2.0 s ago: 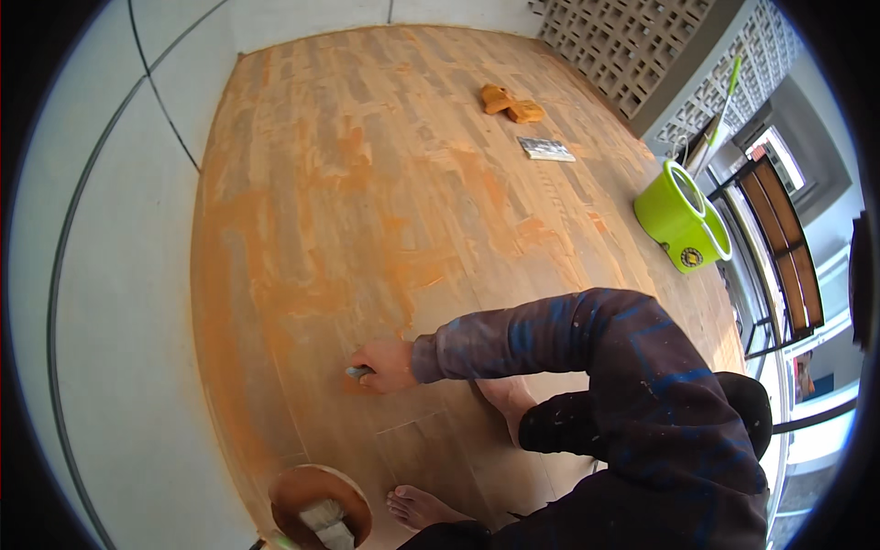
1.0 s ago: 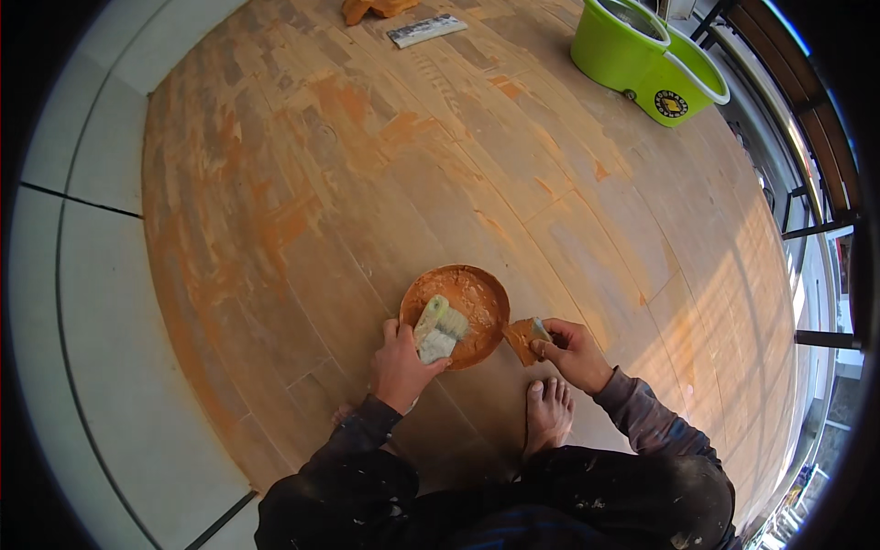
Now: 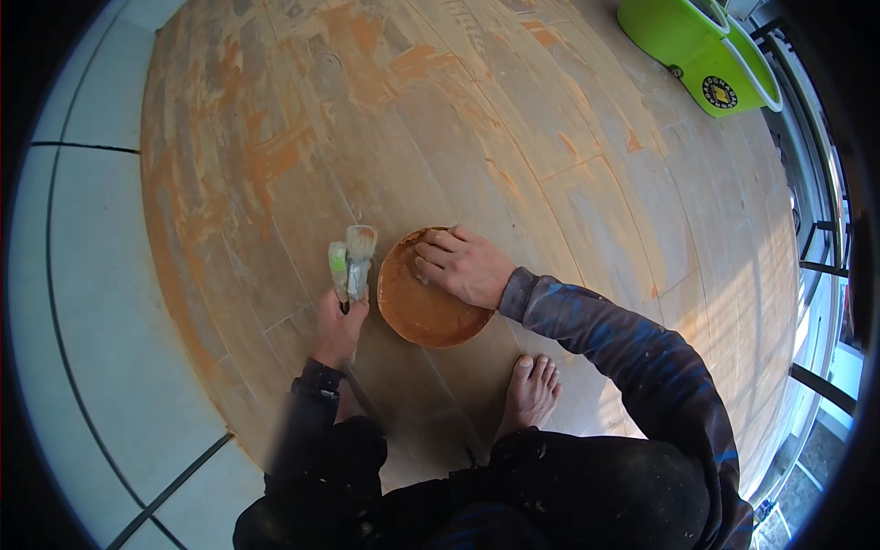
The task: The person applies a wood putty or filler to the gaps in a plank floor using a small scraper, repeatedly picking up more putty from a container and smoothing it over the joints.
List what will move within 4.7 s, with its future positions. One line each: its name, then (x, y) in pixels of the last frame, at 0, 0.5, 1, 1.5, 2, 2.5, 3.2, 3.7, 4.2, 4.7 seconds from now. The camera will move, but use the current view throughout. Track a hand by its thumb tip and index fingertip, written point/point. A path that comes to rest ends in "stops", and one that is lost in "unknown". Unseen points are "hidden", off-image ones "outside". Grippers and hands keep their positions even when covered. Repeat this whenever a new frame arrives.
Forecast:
round bowl of orange putty: (435, 287) (442, 285) (480, 281) (482, 290) (507, 306) (493, 315) (334, 398) (338, 405) (339, 393) (339, 377)
small putty scraper: (418, 265) (442, 257) (508, 283) (502, 279) (525, 294) (483, 343) (411, 102) (432, 173) (370, 70) (473, 281)
white paintbrush with green-handled tool: (353, 268) (362, 213) (513, 61) stops
left hand: (363, 301)/(361, 279) (382, 236)/(376, 238) (525, 65)/(512, 81) (438, 277)/(433, 256) (474, 289)/(468, 251) (440, 278)/(446, 261) (271, 422)/(289, 399) (278, 440)/(291, 415) (275, 419)/(292, 398) (275, 400)/(294, 381)
right hand: (439, 280)/(424, 262) (458, 274)/(457, 265) (515, 296)/(508, 278) (520, 296)/(506, 272) (541, 308)/(533, 282) (497, 354)/(501, 339) (426, 111)/(419, 102) (460, 183)/(435, 169) (380, 62)/(372, 61) (495, 280)/(475, 264)

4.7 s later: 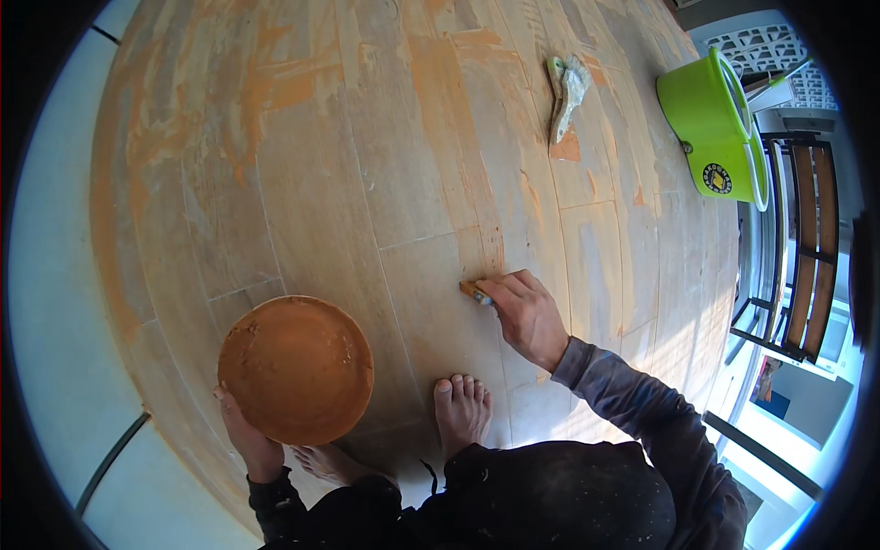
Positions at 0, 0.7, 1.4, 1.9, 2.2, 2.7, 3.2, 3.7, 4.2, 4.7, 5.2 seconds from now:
round bowl of orange putty: (296, 370) (259, 392) (261, 398) (262, 396) (254, 399) (264, 391) (262, 394) (259, 395) (255, 383) (243, 403) (228, 372)
small putty scraper: (476, 290) (506, 228) (391, 335) (343, 175) (352, 228) (371, 273) (360, 184) (350, 169) (447, 223) (381, 292) (395, 364)
left hand: (217, 393)/(238, 368) (199, 432)/(211, 398) (203, 436)/(217, 404) (206, 436)/(216, 410) (196, 435)/(210, 404) (199, 428)/(216, 399) (199, 435)/(213, 405) (197, 433)/(210, 403) (194, 423)/(210, 392) (191, 448)/(201, 413) (169, 415)/(179, 379)
right hand: (498, 293)/(483, 273) (499, 249)/(502, 223) (417, 330)/(396, 312) (368, 193)/(354, 173) (384, 233)/(361, 216) (396, 263)/(374, 245) (386, 180)/(369, 172) (379, 181)/(367, 166) (455, 250)/(456, 235) (406, 308)/(388, 288) (421, 376)/(403, 362)

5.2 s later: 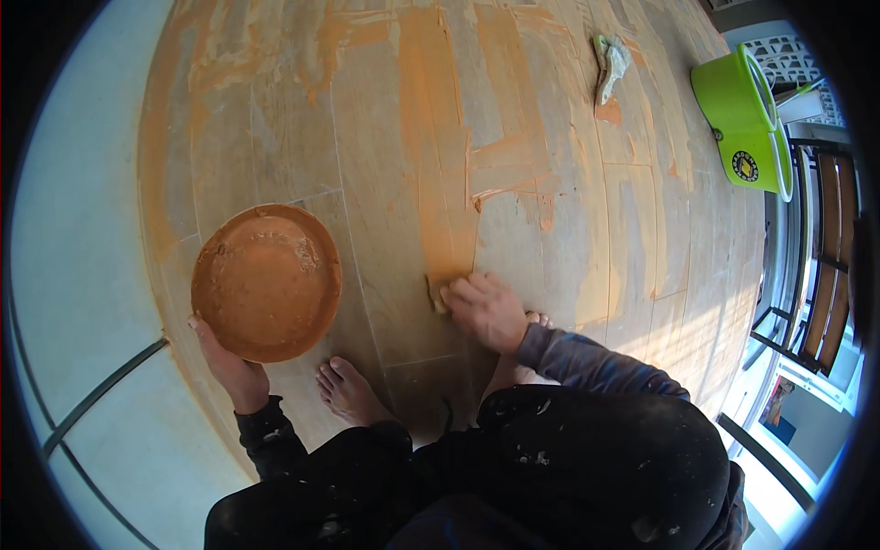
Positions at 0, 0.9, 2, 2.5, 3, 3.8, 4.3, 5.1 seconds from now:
round bowl of orange putty: (267, 283) (265, 258) (264, 336) (271, 330) (273, 325) (266, 369) (253, 376) (243, 378)
small putty scraper: (439, 293) (539, 137) (522, 212) (541, 189) (540, 306) (507, 295) (456, 346) (462, 356)
left hand: (193, 320)/(211, 288) (190, 295)/(207, 266) (204, 397)/(210, 356) (210, 384)/(216, 347) (215, 377)/(222, 344) (212, 424)/(218, 387) (203, 433)/(206, 397) (203, 433)/(203, 399)
right hand: (462, 308)/(447, 291) (555, 165)/(542, 145) (547, 241)/(531, 221) (565, 215)/(555, 192) (550, 339)/(549, 311) (533, 291)/(505, 279) (483, 347)/(460, 335) (473, 362)/(451, 360)

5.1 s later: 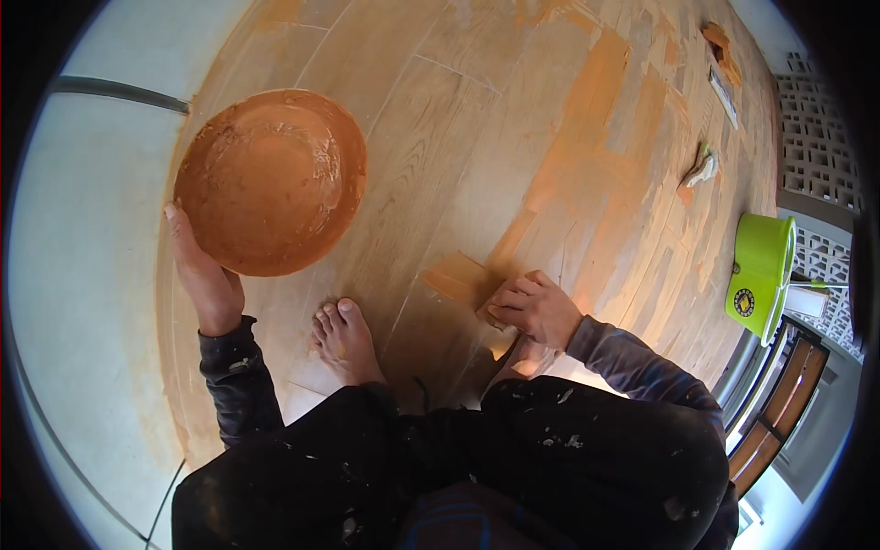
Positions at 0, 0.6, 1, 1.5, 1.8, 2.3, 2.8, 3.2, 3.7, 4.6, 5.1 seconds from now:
round bowl of orange putty: (270, 183) (280, 186) (285, 181) (278, 186) (278, 182) (274, 190) (277, 182) (280, 184) (279, 178) (295, 174) (303, 172)
small putty scraper: (495, 308) (491, 269) (436, 233) (510, 74) (449, 219) (450, 195) (418, 288) (463, 160) (406, 316) (544, 33) (542, 19)
left hand: (170, 211)/(195, 180) (177, 208)/(206, 181) (180, 204)/(211, 177) (179, 206)/(210, 180) (184, 201)/(212, 175) (178, 210)/(208, 182) (176, 205)/(208, 178) (181, 207)/(212, 179) (179, 203)/(211, 175) (227, 196)/(219, 171) (221, 171)/(234, 157)
right hand: (502, 319)/(483, 306) (510, 288)/(500, 260) (457, 257)/(451, 228) (518, 99)/(515, 78) (462, 244)/(457, 216) (471, 221)/(462, 196) (435, 301)/(423, 280) (482, 187)/(475, 165) (426, 340)/(411, 321) (553, 56)/(544, 41) (550, 42)/(544, 24)

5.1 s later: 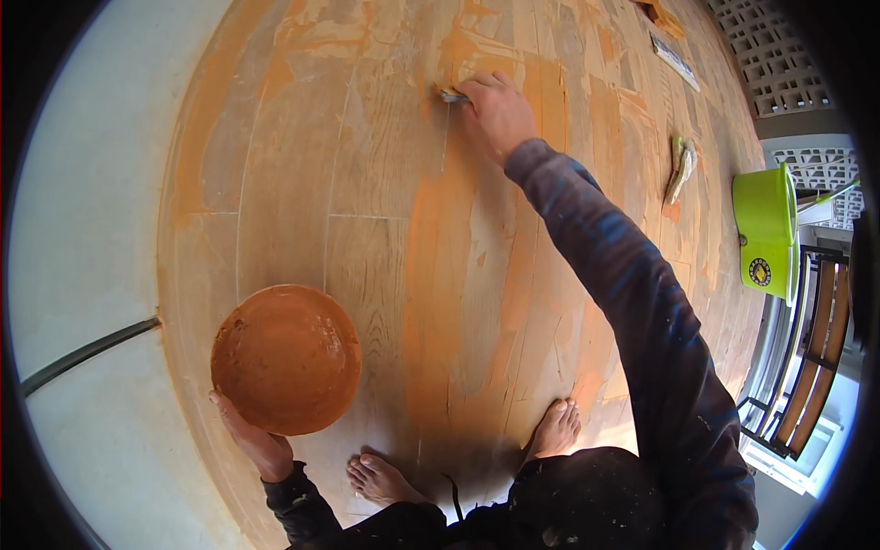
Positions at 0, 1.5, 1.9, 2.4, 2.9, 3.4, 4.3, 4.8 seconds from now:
round bowl of orange putty: (286, 360) (279, 339) (293, 337) (292, 339) (284, 345) (270, 362) (274, 375) (258, 377)
small putty scraper: (450, 95) (446, 199) (440, 72) (454, 71) (452, 69) (386, 229) (346, 214) (332, 193)
left hand: (218, 394)/(222, 364) (229, 386)/(216, 354) (240, 384)/(219, 352) (221, 374)/(222, 349) (213, 387)/(219, 357) (199, 412)/(212, 374) (203, 425)/(215, 391) (198, 426)/(207, 388)
right hand: (469, 120)/(455, 100) (484, 220)/(452, 198) (463, 79)/(444, 66) (477, 81)/(460, 64) (473, 76)/(458, 63) (419, 239)/(392, 217) (376, 216)/(346, 203) (358, 205)/(343, 189)

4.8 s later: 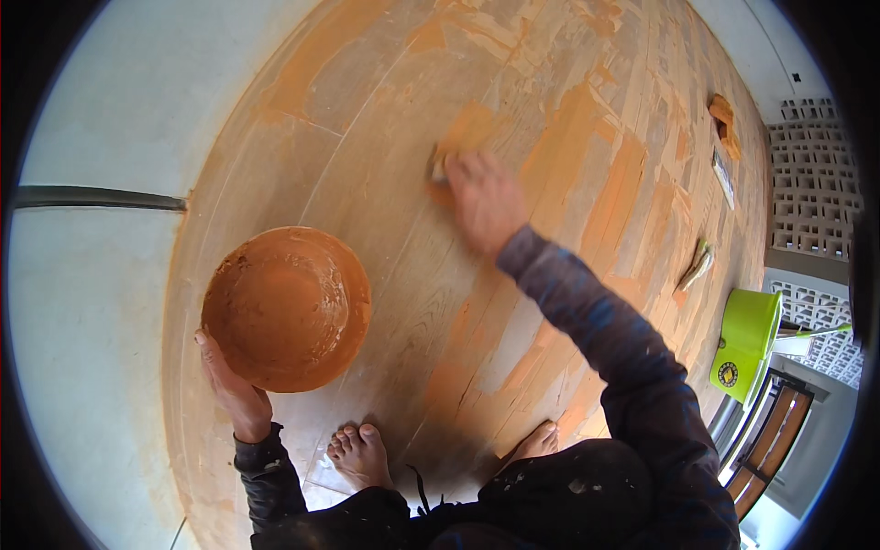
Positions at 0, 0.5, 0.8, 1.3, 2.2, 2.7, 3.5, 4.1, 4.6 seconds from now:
round bowl of orange putty: (286, 309) (273, 306) (267, 306) (248, 313) (240, 318) (229, 333) (234, 333) (255, 313) (352, 357)
small putty scraper: (440, 165) (415, 223) (410, 226) (407, 232) (362, 326) (355, 328) (400, 309) (374, 319) (391, 312)
left hand: (196, 337)/(217, 300) (187, 344)/(202, 311) (181, 345)/(200, 315) (170, 357)/(187, 328) (165, 363)/(184, 326) (163, 385)/(177, 345) (163, 384)/(177, 347) (184, 358)/(191, 324) (284, 349)/(291, 294)
right hand: (460, 187)/(451, 167) (434, 252)/(427, 233) (434, 247)/(423, 220) (433, 251)/(423, 227) (389, 342)/(370, 327) (383, 344)/(359, 331) (421, 313)/(404, 303) (387, 341)/(378, 317) (427, 330)/(409, 307)

